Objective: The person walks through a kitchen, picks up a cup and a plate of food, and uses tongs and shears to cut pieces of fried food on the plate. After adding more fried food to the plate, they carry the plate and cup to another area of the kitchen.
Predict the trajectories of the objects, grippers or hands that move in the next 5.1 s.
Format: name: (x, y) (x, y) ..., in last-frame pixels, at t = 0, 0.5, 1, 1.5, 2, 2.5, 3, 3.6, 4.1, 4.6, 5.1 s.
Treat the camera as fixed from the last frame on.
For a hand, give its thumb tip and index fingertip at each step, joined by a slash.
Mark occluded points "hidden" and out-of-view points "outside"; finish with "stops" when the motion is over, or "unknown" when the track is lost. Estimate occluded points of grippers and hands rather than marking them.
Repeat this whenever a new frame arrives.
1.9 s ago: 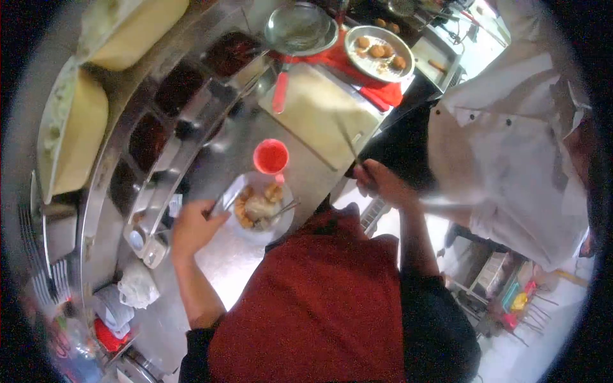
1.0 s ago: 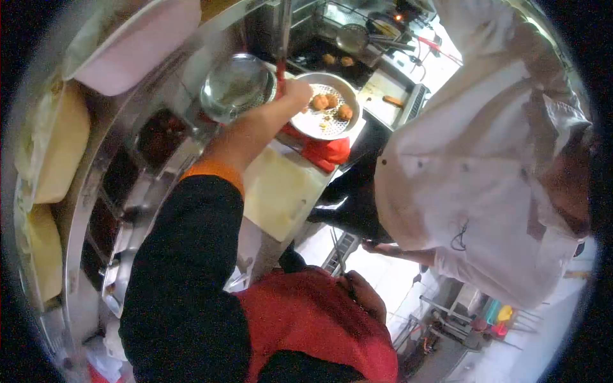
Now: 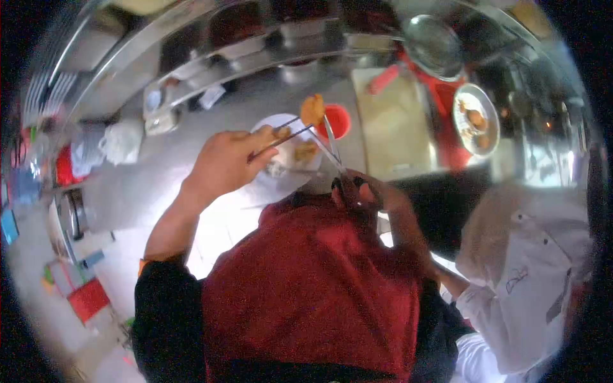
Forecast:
metal tongs: (285, 134) (240, 179) (241, 180) (240, 177) (234, 171) (234, 171) (239, 158) (246, 149) (242, 149) (245, 153) (246, 152)
black-handled kitchen shears: (340, 168) (283, 188) (272, 199) (278, 179) (278, 189) (289, 186) (291, 178) (280, 187) (280, 186) (278, 178) (279, 172)
fried food ball: (312, 110) (248, 155) (253, 159) (254, 159) (253, 155) (253, 161) (260, 156) stops
left hand: (274, 151)/(272, 126) (232, 196)/(237, 185) (236, 180)/(247, 185) (238, 172)/(249, 179) (228, 165)/(244, 174) (223, 162)/(236, 178) (233, 152)/(241, 167) (244, 157)/(238, 149) (229, 155)/(230, 148) (237, 160)/(239, 147) (237, 157)/(239, 149)
right hand: (354, 187)/(343, 182) (315, 206)/(284, 209) (275, 197)/(278, 218) (276, 187)/(277, 191) (282, 196)/(283, 208) (294, 194)/(296, 197) (291, 187)/(300, 199) (272, 199)/(296, 197) (270, 186)/(290, 181) (262, 176)/(282, 175) (265, 174)/(293, 176)

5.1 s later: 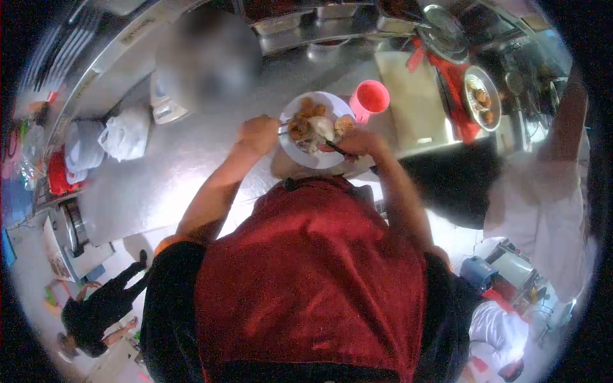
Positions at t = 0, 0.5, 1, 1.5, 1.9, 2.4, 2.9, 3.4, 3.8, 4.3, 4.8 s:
metal tongs: (284, 129) (284, 129) (283, 131) (458, 97) (489, 97) (483, 84) (473, 64) (299, 123) (274, 144) (286, 141) (291, 155)
black-handled kitchen shears: (329, 145) (334, 150) (347, 161) (400, 199) (426, 220) (434, 211) (447, 173) (367, 149) (333, 164) (347, 176) (347, 174)
fried food ball: (481, 96) (481, 96) (481, 96) (481, 96) (481, 96) (484, 96) (481, 72) (325, 100) (303, 116) (308, 131) (314, 142)
left hand: (275, 134)/(276, 126) (277, 136)/(278, 126) (284, 142)/(277, 129) (454, 103)/(445, 86) (486, 96)/(482, 88) (487, 94)/(484, 90) (472, 70)/(463, 57) (302, 135)/(299, 125) (273, 155)/(273, 141) (284, 150)/(277, 133) (290, 164)/(282, 152)
right hand: (318, 147)/(341, 149) (325, 156)/(338, 157) (350, 171)/(346, 165) (405, 213)/(405, 213) (421, 244)/(421, 233) (431, 235)/(430, 226) (448, 188)/(440, 185) (404, 164)/(364, 161) (365, 174)/(333, 181) (348, 188)/(355, 193) (343, 185)/(356, 180)

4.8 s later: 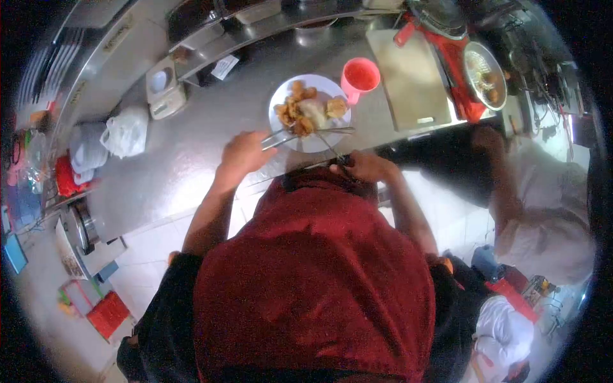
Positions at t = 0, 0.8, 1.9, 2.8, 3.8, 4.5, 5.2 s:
metal tongs: (278, 139) (287, 116) (284, 121) (284, 125) (284, 111) (268, 130) (275, 137)
black-handled kitchen shears: (337, 156) (325, 143) (329, 144) (322, 140) (323, 143) stops
left hand: (276, 149)/(268, 137) (272, 112)/(271, 109) (266, 127)/(280, 111) (263, 125)/(273, 118) (263, 115)/(282, 107) (263, 135)/(259, 119) (274, 147)/(269, 132)
right hand: (332, 167)/(349, 163) (331, 166)/(348, 137) (328, 165)/(350, 136) (322, 156)/(345, 147) (310, 147)/(338, 149) (329, 161)/(349, 152) (316, 153)/(339, 149)

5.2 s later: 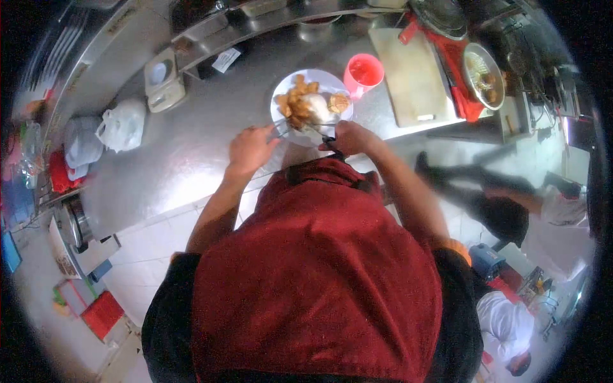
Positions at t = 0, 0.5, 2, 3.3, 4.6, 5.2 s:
metal tongs: (279, 129) (276, 121) (277, 98) (282, 86) (465, 85) (454, 125)
black-handled kitchen shears: (326, 140) (341, 147) (348, 123) (344, 140) (478, 87) (477, 115)
left hand: (277, 139)/(272, 125) (273, 131)/(265, 116) (276, 108)/(265, 94) (285, 91)/(275, 82) (465, 108)/(457, 83) (296, 91)/(291, 88)
right hand: (319, 147)/(341, 143) (336, 153)/(356, 164) (337, 121)/(358, 141) (354, 141)/(355, 161) (463, 88)/(461, 89) (458, 114)/(458, 115)

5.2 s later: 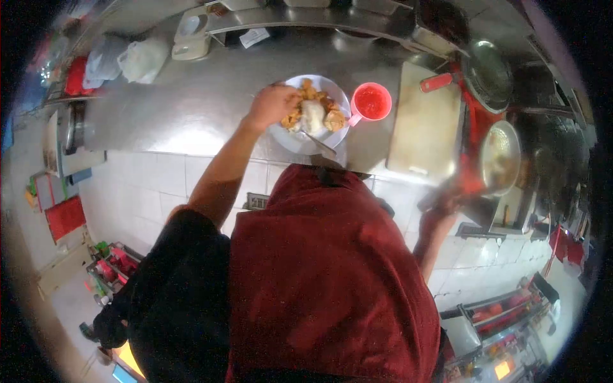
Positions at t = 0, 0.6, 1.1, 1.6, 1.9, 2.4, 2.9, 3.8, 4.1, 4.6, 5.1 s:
metal tongs: (436, 194) (433, 199) (445, 196) (458, 204) (480, 197) (515, 181) (499, 174) (501, 177) (502, 177) (495, 171) (501, 161)
black-handled kitchen shears: (465, 196) (457, 209) (464, 210) (480, 221) (494, 211) (501, 238) (470, 259) (454, 275) (452, 277) (450, 275) (472, 233)
fried food ball: (499, 180) (499, 180) (499, 180) (499, 180) (499, 180) (499, 180) (499, 180) (499, 180) (499, 180) (496, 183) (509, 172)
left hand: (296, 95)/(295, 90) (310, 90)/(307, 90) (314, 89)/(308, 89) (325, 72)/(321, 67) (471, 189)/(472, 182) (512, 177)/(508, 179) (500, 171)/(492, 161) (500, 180)/(492, 163) (501, 181)/(496, 163) (499, 176)/(490, 162) (494, 162)/(480, 160)
right hand: (445, 186)/(445, 186) (435, 199)/(432, 202) (441, 199)/(443, 201) (460, 209)/(457, 212) (481, 200)/(483, 202) (498, 234)/(497, 243) (463, 256)/(464, 265) (447, 271)/(446, 278) (445, 272)/(443, 279) (443, 269)/(442, 279) (470, 261)/(453, 233)

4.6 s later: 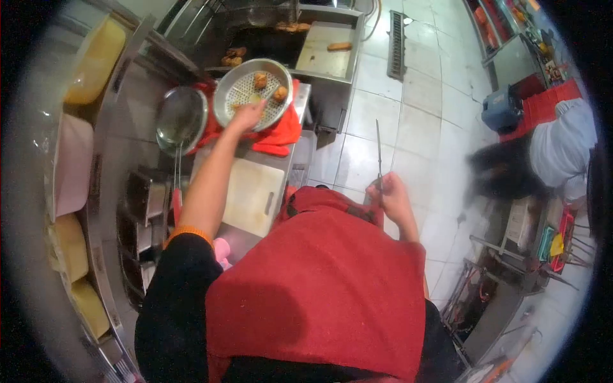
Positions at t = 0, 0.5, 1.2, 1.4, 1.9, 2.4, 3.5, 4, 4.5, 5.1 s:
metal tongs: (263, 101) (201, 167) (206, 328) (208, 332) (199, 329) (204, 321) (201, 319) (199, 310) (198, 310) (194, 312)
black-handled kitchen shears: (380, 170) (279, 194) (219, 321) (222, 327) (225, 332) (227, 327) (216, 326) (222, 313) (226, 308) (220, 299)
fried food ball: (280, 94) (212, 148) (202, 318) (204, 323) (199, 321) (205, 314) (205, 316) (202, 306) stops
left hand: (264, 99)/(258, 108) (199, 186)/(208, 193) (216, 338)/(212, 338) (218, 341)/(216, 340) (207, 340)/(207, 336) (209, 333)/(212, 330) (207, 330)/(204, 327) (197, 321)/(209, 318) (198, 320)/(211, 318) (195, 319)/(203, 319)
right hand: (368, 186)/(384, 185) (299, 210)/(290, 211) (216, 314)/(242, 324) (221, 327)/(242, 328) (229, 339)/(246, 334) (230, 334)/(245, 329) (214, 328)/(232, 328) (222, 320)/(237, 316) (223, 312)/(238, 310) (222, 308)/(234, 294)

